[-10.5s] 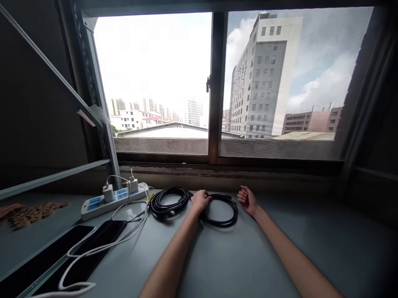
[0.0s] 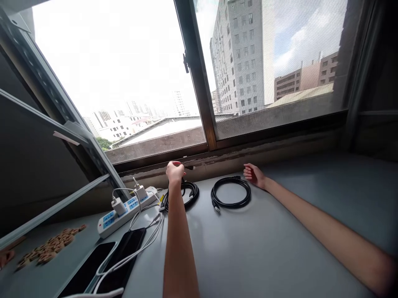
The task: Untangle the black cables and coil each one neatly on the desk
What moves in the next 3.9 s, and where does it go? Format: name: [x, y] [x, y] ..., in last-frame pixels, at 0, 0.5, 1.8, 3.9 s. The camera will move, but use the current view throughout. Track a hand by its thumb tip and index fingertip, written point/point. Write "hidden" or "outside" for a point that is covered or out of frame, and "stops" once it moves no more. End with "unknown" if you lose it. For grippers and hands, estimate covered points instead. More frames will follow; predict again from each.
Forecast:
black HDMI cable: [180, 182] [181, 157] [210, 140] [209, 145]
left hand: [182, 165]/[180, 163] [178, 134]/[172, 125] [184, 114]/[184, 113] [153, 113]/[156, 134]
right hand: [242, 163]/[248, 170] [239, 163]/[246, 169] [235, 125]/[233, 139] [331, 94]/[303, 94]

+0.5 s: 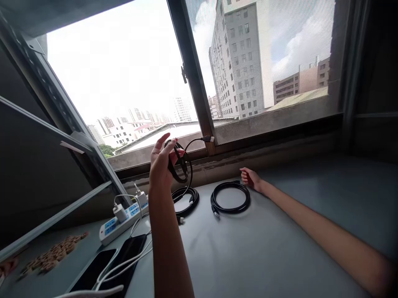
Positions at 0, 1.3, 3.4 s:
black HDMI cable: [179, 164] [203, 149] [194, 158]
left hand: [177, 142]/[171, 134] [181, 125]/[180, 123] [151, 126]/[155, 144]
right hand: [238, 167]/[245, 174] [228, 134]/[227, 146] [310, 106]/[289, 104]

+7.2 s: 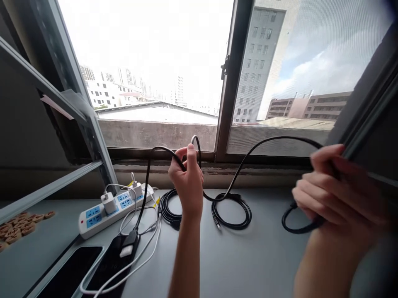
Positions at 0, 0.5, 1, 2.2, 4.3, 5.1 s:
black HDMI cable: [227, 178] [252, 178] [284, 172] [285, 178] [292, 169] [283, 147]
left hand: [191, 144]/[195, 156] [200, 141]/[202, 172] [236, 139]/[228, 187] [326, 200]/[296, 223] unknown

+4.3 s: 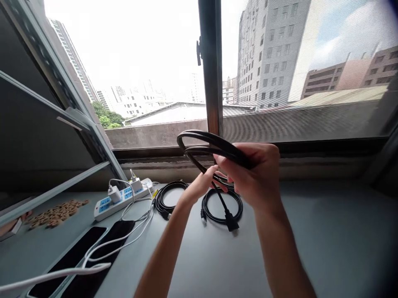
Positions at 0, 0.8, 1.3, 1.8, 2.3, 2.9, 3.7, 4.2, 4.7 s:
black HDMI cable: [215, 161] [204, 155] hidden hidden hidden hidden [224, 166] [239, 175] [228, 201]
right hand: [216, 154]/[232, 179] [240, 140]/[260, 160] [222, 142]/[225, 140] [222, 146]/[221, 137] [212, 156]/[220, 163] [214, 144]/[209, 140] [252, 131]/[250, 125] [244, 168]/[241, 160] [236, 200]/[237, 199]

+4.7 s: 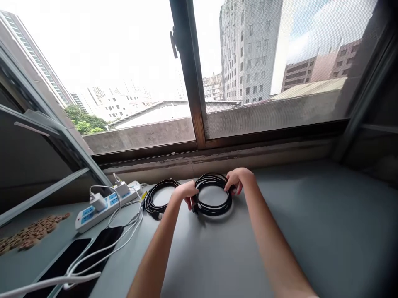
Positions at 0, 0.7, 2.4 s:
black HDMI cable: [213, 191] [206, 198] [206, 198]
left hand: [195, 194]/[197, 192] [197, 190]/[196, 189] [224, 182]/[220, 189]
right hand: [225, 191]/[226, 190] [216, 178]/[218, 176] [271, 118]/[265, 148]

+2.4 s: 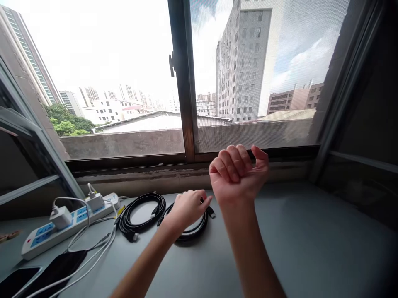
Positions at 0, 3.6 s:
left hand: [210, 200]/[205, 208] [237, 228]/[239, 250]

